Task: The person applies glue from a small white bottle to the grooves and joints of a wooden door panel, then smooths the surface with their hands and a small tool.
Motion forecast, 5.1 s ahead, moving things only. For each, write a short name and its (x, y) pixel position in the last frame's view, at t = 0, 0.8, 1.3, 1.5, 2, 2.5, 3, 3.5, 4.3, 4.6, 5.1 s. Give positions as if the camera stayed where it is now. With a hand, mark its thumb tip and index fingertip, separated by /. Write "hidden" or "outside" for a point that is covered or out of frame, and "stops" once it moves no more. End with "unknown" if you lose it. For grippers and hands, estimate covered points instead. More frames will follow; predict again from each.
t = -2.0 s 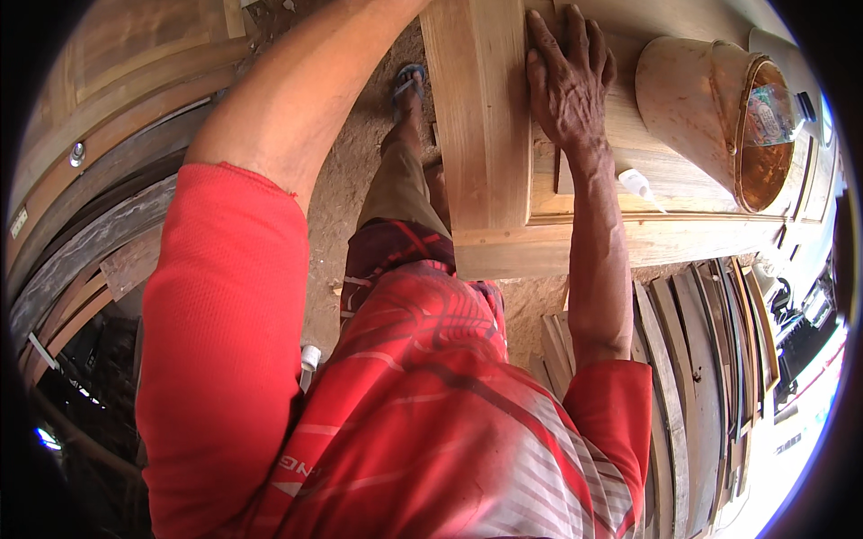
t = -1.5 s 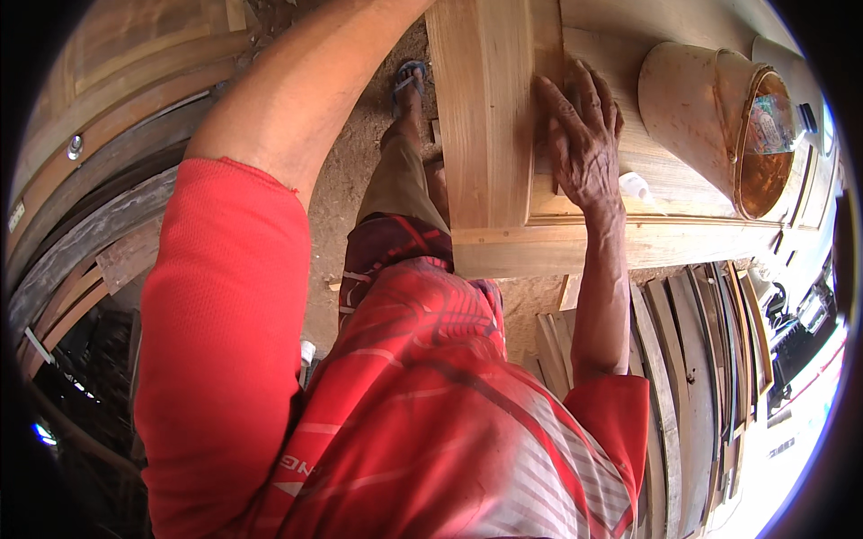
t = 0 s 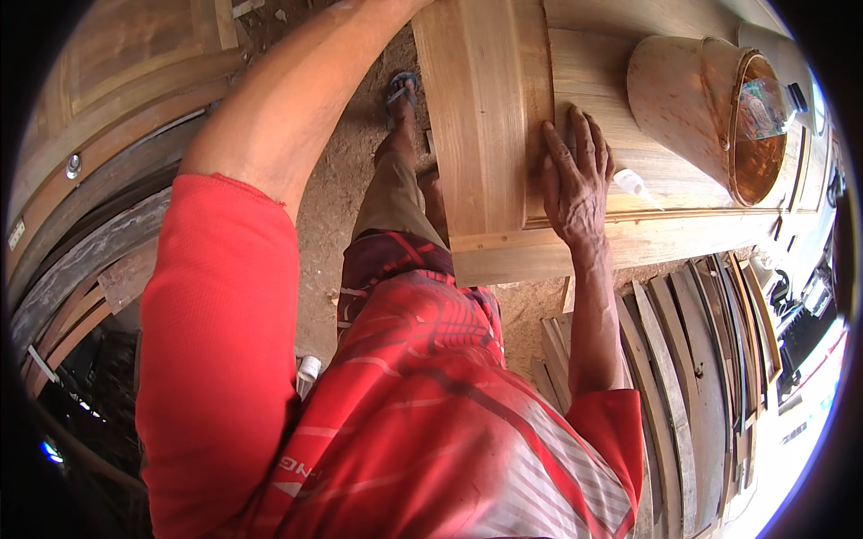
right hand: (551, 154)/(550, 117) (552, 174)/(551, 135) (534, 179)/(547, 139) (535, 179)/(548, 139) (522, 188)/(540, 148) (528, 193)/(547, 156) (515, 188)/(536, 147) (512, 180)/(544, 136) (507, 136)/(543, 90) (514, 112)/(550, 67) (505, 145)/(533, 99)

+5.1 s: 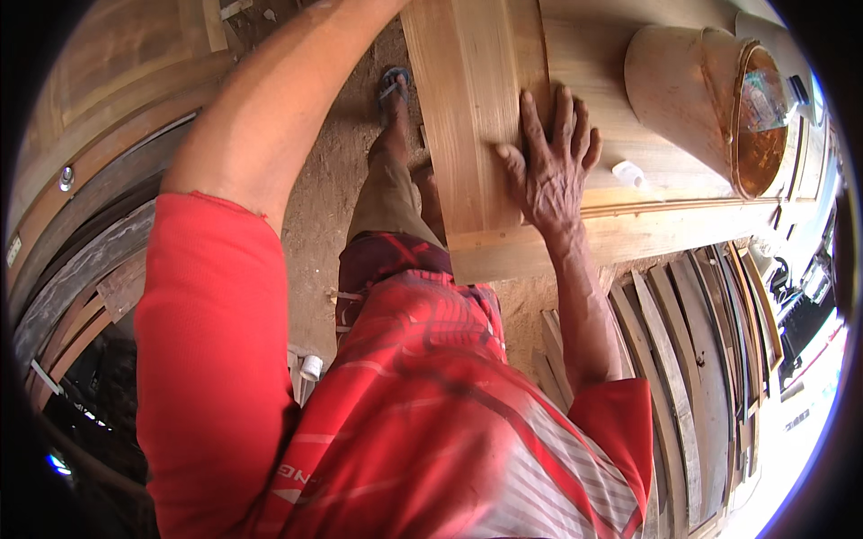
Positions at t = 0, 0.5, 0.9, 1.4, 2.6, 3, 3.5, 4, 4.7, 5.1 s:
right hand: (496, 137)/(524, 89) (501, 119)/(527, 72) (509, 204)/(532, 160) unknown

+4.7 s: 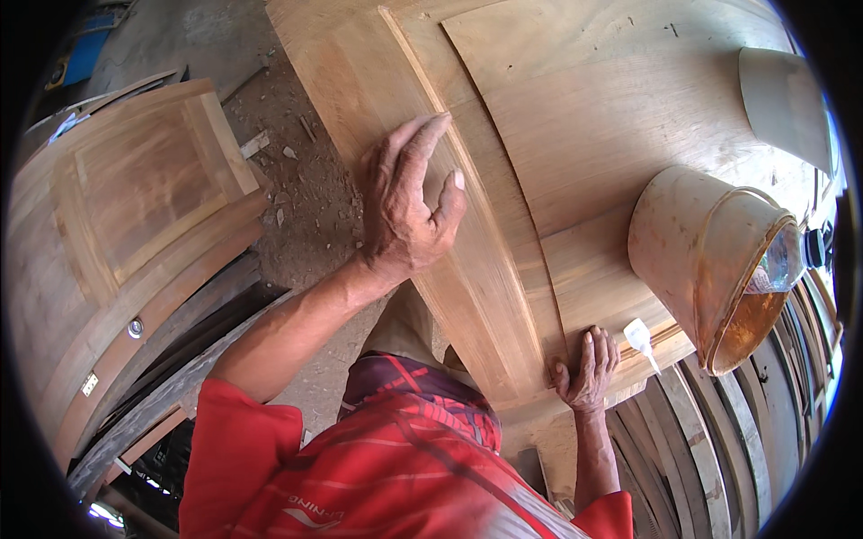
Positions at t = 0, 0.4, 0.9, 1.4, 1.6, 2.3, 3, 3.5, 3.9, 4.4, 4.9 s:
small white glue bottle: (639, 338) (639, 338) (639, 338) (639, 338) (639, 338) (639, 338) (639, 338) (639, 338) (639, 338) (637, 335) (572, 387)
left hand: (453, 175)/(442, 115) (458, 184)/(448, 122) (394, 47)/(383, 10) (387, 38)/(375, 6) (384, 38)/(373, 5) (384, 40)/(374, 7) (377, 37)/(366, 4) (373, 31)/(361, 0) (377, 42)/(369, 8) (385, 46)/(371, 9) (384, 33)/outside
right hand: (558, 363)/(587, 333) (556, 362)/(590, 329) (556, 349)/(586, 319) (567, 343)/(593, 319) (567, 342)/(593, 318) (568, 343)/(593, 319) (567, 342)/(592, 320) (566, 341)/(593, 319) (562, 348)/(582, 336) (620, 328)/(636, 321) (562, 380)/(572, 364)

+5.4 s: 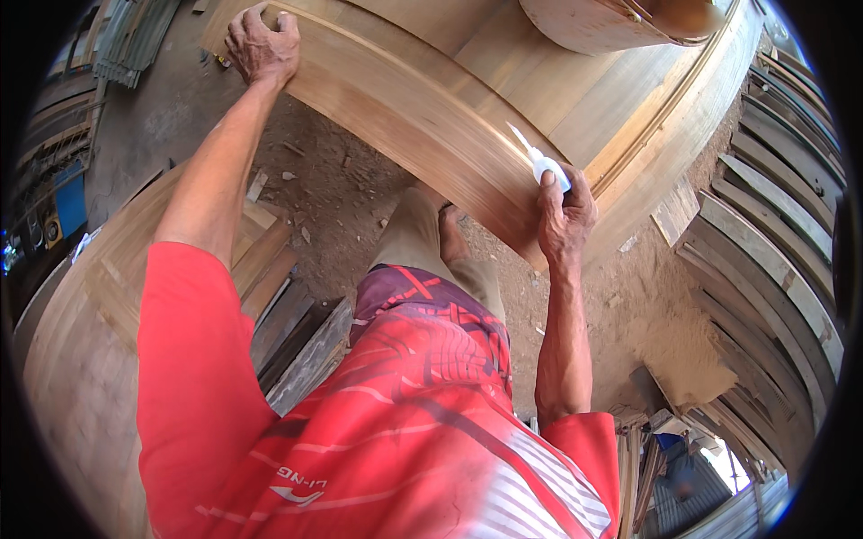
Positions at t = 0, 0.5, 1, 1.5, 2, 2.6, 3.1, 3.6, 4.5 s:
small white glue bottle: (546, 170) (540, 154) (538, 153) (539, 150) (538, 150) (538, 150) (538, 151) (537, 152) (543, 147)
right hand: (548, 172)/(549, 169) (540, 153)/(544, 152) (538, 155)/(543, 152) (539, 151)/(544, 150) (539, 151)/(544, 150) (540, 152)/(544, 149) (539, 152)/(543, 150) (537, 154)/(542, 151) (547, 149)/(550, 147)

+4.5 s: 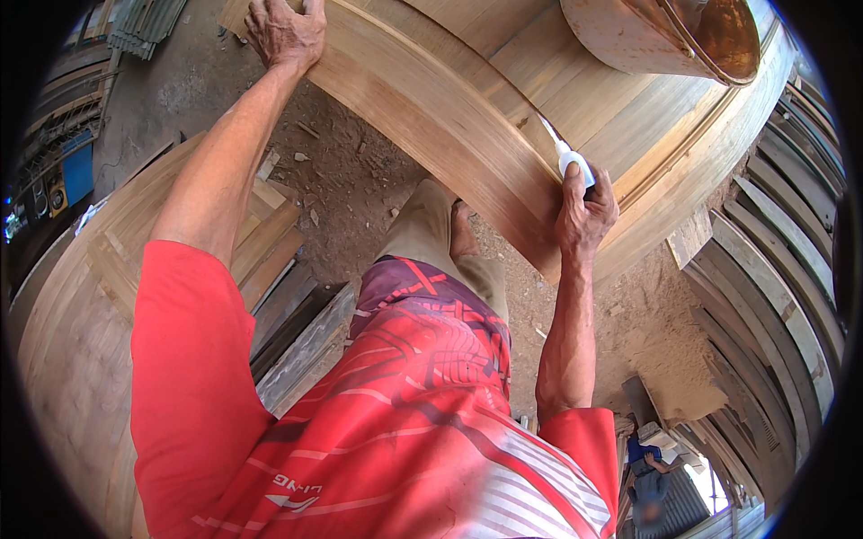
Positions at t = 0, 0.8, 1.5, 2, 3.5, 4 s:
small white glue bottle: (572, 163) (572, 163) (570, 165) (568, 164) (599, 206) (598, 207)
right hand: (573, 164)/(576, 161) (572, 162)/(575, 161) (570, 164)/(574, 162) (571, 165)/(575, 163) (601, 204)/(601, 200) (600, 205)/(602, 201)

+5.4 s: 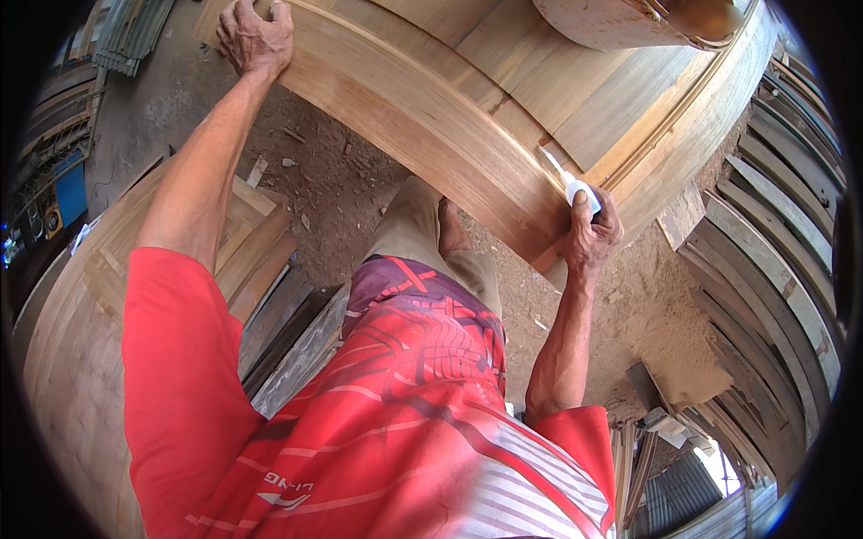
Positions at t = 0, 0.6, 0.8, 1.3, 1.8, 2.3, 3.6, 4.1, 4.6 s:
small white glue bottle: (577, 191) (578, 191) (578, 193) (577, 194) (575, 195) (576, 194) (524, 92) (520, 91) (517, 90)
right hand: (578, 188)/(580, 186) (579, 190)/(580, 187) (579, 190)/(580, 188) (576, 190)/(579, 189) (576, 191)/(579, 190) (578, 190)/(578, 188) (527, 88)/(522, 92) (524, 86)/(522, 90) (517, 86)/(519, 87)

